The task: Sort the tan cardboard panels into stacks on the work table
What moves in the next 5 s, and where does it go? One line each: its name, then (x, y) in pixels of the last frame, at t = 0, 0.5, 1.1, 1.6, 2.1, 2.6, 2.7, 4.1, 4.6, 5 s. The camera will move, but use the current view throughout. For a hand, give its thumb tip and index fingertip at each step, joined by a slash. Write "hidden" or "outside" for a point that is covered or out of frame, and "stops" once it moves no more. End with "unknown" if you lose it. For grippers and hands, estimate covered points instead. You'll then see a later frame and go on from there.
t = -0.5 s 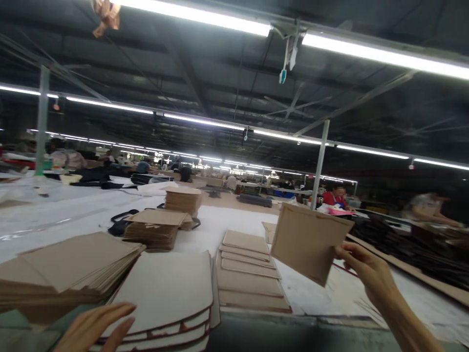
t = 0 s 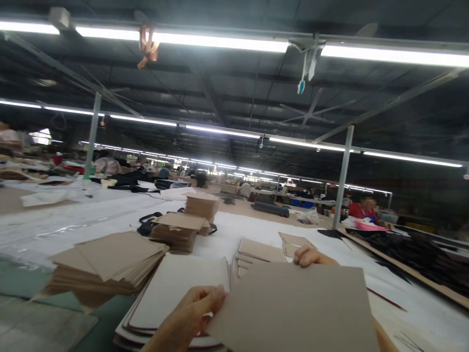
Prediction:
tan cardboard panel: (297, 311) (210, 276) (192, 278) (189, 289) (189, 291) (186, 291) (186, 290) (190, 291) (188, 292) (186, 292)
right hand: (319, 278)/(302, 266) (263, 265)/(254, 272) (229, 272)/(236, 268) (221, 280)/(228, 275) (219, 283)/(226, 275) unknown

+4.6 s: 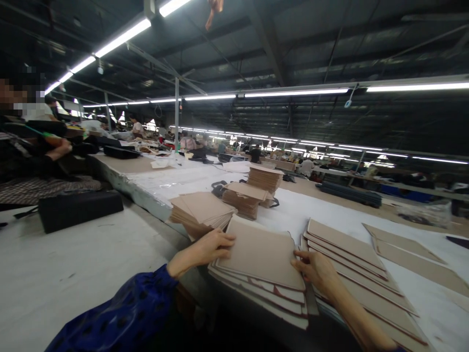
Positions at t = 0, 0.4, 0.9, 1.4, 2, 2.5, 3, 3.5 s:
left hand: (233, 254)/(235, 253) (231, 260)/(239, 248) (225, 279)/(237, 255) (222, 286)/(236, 256) (224, 289)/(251, 264) (244, 288)/(277, 278) (240, 290)/(276, 279) (238, 279)/(274, 279)
right hand: (295, 260)/(291, 256) (294, 260)/(290, 254) (294, 259)/(291, 255) (293, 258)/(291, 252) (294, 262)/(290, 256) (295, 261)/(292, 254) (295, 230)/(294, 233) (296, 220)/(288, 231)

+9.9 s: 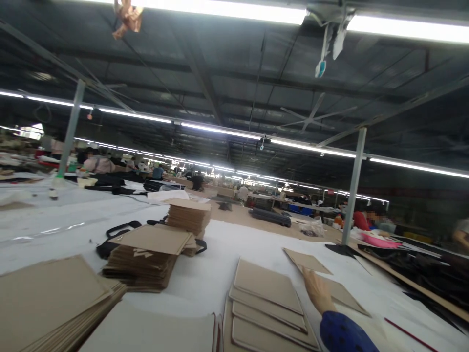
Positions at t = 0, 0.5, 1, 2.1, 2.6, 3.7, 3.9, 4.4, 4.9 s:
tan cardboard panel: (341, 294) (343, 255) outside outside outside outside outside outside outside
right hand: (312, 277)/(303, 271) (367, 235)/(362, 236) unknown

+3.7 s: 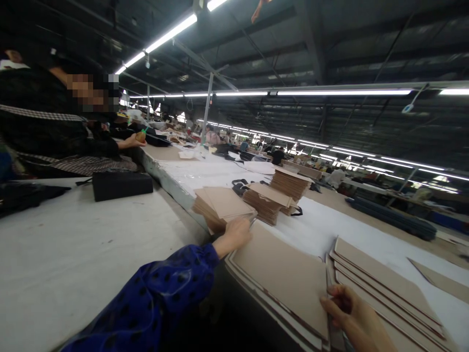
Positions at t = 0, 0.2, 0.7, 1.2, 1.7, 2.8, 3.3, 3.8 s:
left hand: (250, 235)/(248, 236) (249, 235)/(248, 234) (252, 242)/(248, 238) (251, 243)/(248, 238) (251, 245)/(248, 238) (252, 246)/(251, 250) (258, 251)/(257, 256) (282, 282)/(288, 272)
right hand: (322, 293)/(327, 293) (322, 294)/(326, 296) (325, 300)/(325, 296) (324, 299)/(324, 291) (321, 298)/(322, 291) (325, 303)/(313, 299) (327, 306)/(316, 302) (330, 282)/(324, 271)

